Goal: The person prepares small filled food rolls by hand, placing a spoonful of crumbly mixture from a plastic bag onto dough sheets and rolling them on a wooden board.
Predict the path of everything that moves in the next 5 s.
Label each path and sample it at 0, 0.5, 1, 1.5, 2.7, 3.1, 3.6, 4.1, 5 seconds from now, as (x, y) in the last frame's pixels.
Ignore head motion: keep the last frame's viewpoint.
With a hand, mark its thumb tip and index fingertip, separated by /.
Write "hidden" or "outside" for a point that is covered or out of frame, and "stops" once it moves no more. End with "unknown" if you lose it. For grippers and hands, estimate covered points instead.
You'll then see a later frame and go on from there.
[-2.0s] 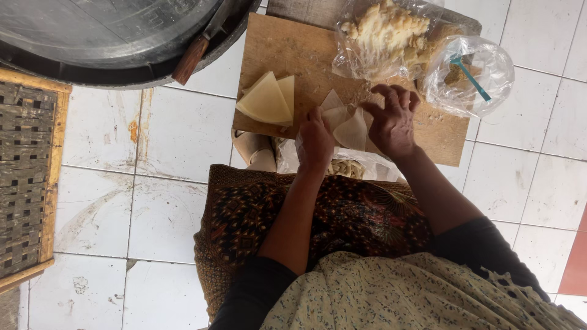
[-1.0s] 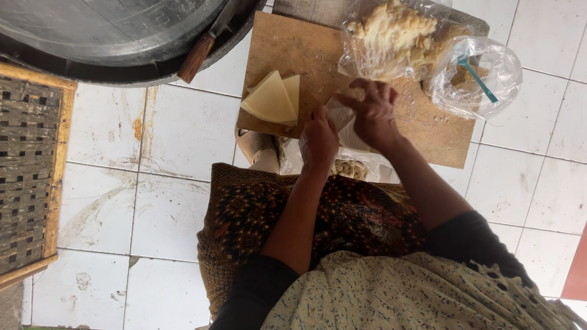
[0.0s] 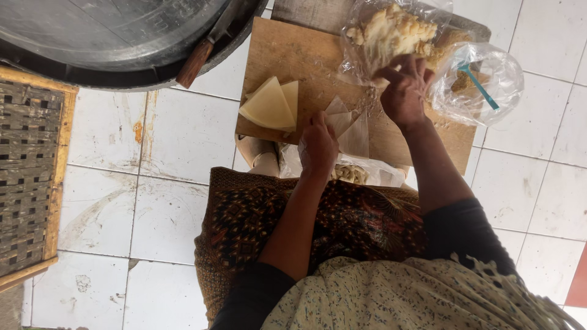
thin triangular dough sheet: (355, 138) (355, 138) (355, 138) (390, 132) (399, 130) (389, 139) (396, 141) (393, 136) (394, 130)
left hand: (329, 124)/(323, 115) (330, 124)/(323, 115) (331, 116)/(328, 116) (379, 127)/(373, 123) (375, 117)/(376, 122) (369, 122)/(365, 122) (373, 143)/(377, 132) (376, 141)/(375, 133) (382, 160)/(389, 149)
right hand: (400, 78)/(374, 78) (375, 111)/(344, 112) (381, 131)/(372, 124) (401, 134)/(410, 109) (410, 133)/(419, 120) (409, 147)/(412, 135) (418, 163)/(427, 136) (417, 143)/(406, 111) (422, 106)/(395, 104)

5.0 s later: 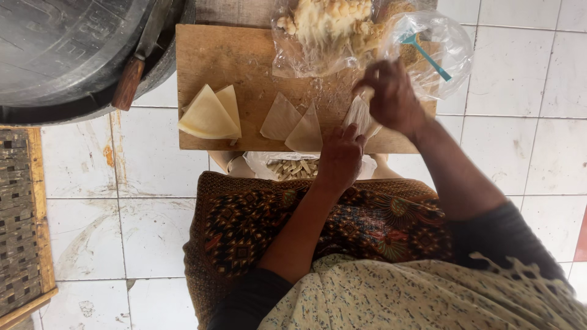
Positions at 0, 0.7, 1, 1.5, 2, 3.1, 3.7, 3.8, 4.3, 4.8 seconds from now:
teal plastic spoon: (426, 56) (425, 51) (424, 54) (423, 74) (424, 71) (373, 124) (319, 150) (326, 141) (426, 59) (439, 63)
left hand: (354, 152)/(359, 140) (354, 150)/(359, 142) (359, 145)/(361, 138) (364, 142)/(367, 136) (337, 132)/(338, 132) (304, 107)/(299, 98) (296, 103)/(288, 95) (295, 104)/(290, 95) (301, 109)/(296, 98) (302, 110)/(294, 99)
right hand: (384, 88)/(356, 92) (438, 69)/(435, 73) (437, 73)/(440, 76) (439, 88)/(435, 86) (441, 86)/(437, 82) (399, 127)/(395, 121) (353, 155)/(341, 147) (361, 144)/(353, 137) (455, 68)/(445, 73) (474, 74)/(464, 77)

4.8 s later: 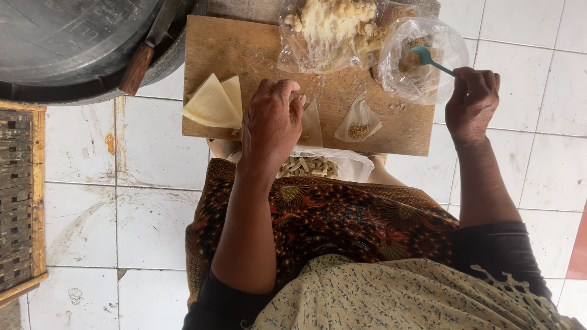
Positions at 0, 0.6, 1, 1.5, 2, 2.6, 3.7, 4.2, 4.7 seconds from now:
teal plastic spoon: (435, 63) (360, 91) (295, 118) (430, 53) (423, 71) stops
thin triangular dough sheet: (359, 123) (359, 123) (359, 123) (359, 123) (359, 123) (365, 119) (362, 113) (365, 112) (359, 112)
left hand: (302, 97)/(294, 87) (273, 95)/(262, 87) (258, 97)/(247, 88) (285, 119)/(274, 122) (339, 131)/(332, 126) (344, 128)/(338, 125) (344, 133)/(348, 123) (342, 124)/(350, 116) (341, 125)/(339, 121)
right hand: (467, 76)/(457, 79) (398, 99)/(390, 92) (324, 127)/(318, 118) (466, 77)/(454, 74) (381, 123)/(388, 114) (368, 127)/(374, 122) (359, 125)/(360, 123) (358, 126)/(357, 122) (352, 122)/(355, 118)

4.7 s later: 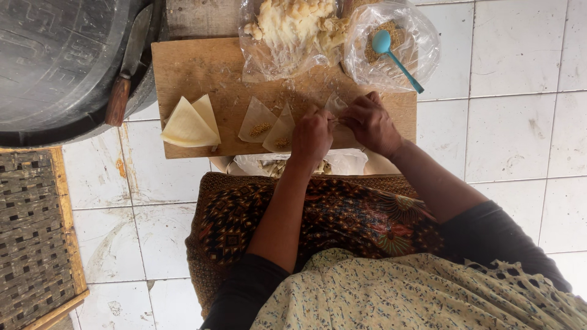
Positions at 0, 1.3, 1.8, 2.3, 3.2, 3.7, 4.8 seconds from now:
thin triangular dough sheet: (335, 115) (332, 98) (327, 93) hidden hidden hidden hidden
thin triangular dough sheet: (280, 133) (280, 133) (280, 133) (280, 133) (288, 130) (290, 127) (300, 135)
left hand: (330, 125)/(329, 121) (327, 121)/(325, 93) (316, 115)/(322, 85) (270, 129)/(268, 130) (294, 133)/(293, 132) (295, 134)/(295, 133) (297, 144)/(298, 143)
right hand: (339, 121)/(341, 116) (339, 125)/(340, 99) (340, 106)/(338, 85) (320, 175)/(319, 171) (303, 139)/(298, 136) (301, 136)/(304, 135) (311, 144)/(316, 142)

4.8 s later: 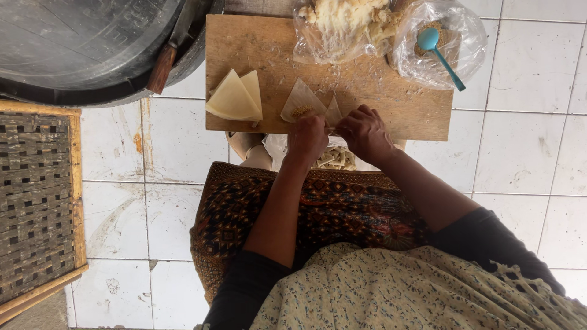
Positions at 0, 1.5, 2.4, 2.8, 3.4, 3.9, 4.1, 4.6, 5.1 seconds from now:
thin triangular dough sheet: (334, 117) (330, 111) (338, 144) hidden hidden hidden hidden hidden hidden
left hand: (322, 131)/(323, 130) (325, 126)/(324, 101) (296, 114)/(285, 115) (298, 114)/(295, 116) (304, 115)/(301, 100) (303, 118)/(306, 111) (307, 120)/(307, 112) (304, 115)/(302, 107) (298, 113)/(304, 105)
right hand: (336, 132)/(341, 131) (337, 125)/(332, 109) (342, 151)/(348, 149) (329, 122)/(334, 120) (323, 118)/(313, 109) (311, 115)/(312, 108) (312, 114)/(316, 103) (315, 118)/(311, 106) (309, 106)/(314, 107)

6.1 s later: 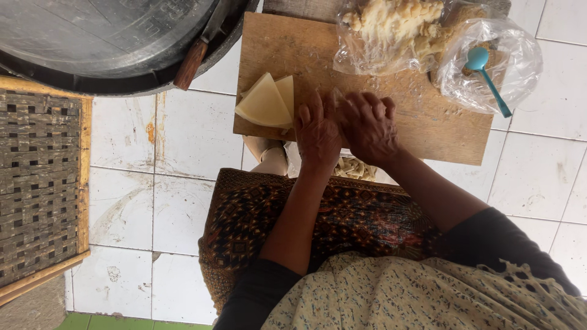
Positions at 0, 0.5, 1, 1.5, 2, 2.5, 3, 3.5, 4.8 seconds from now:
thin triangular dough sheet: (334, 103) (334, 87) (362, 133) hidden hidden hidden hidden hidden hidden
pale triangular dough sheets: (263, 103) (263, 103) (263, 103) (263, 103) (263, 103) (263, 103) (254, 86) (339, 55) (350, 105)
left hand: (333, 122)/(328, 90) (324, 114)/(330, 84) (334, 122)/(334, 111) (366, 201)/(362, 184) (345, 226)/(339, 224) (360, 220)/(351, 214) (355, 214)/(344, 205) (327, 173)/(326, 170) (331, 99)/(328, 98)
right hand: (338, 123)/(338, 101) (341, 99)/(339, 80) (366, 136)/(367, 139) (382, 179)/(383, 164) (380, 183)/(379, 173) (370, 161)/(369, 155) (266, 101)/(263, 84) (356, 44)/(352, 38) (342, 132)/(347, 112)

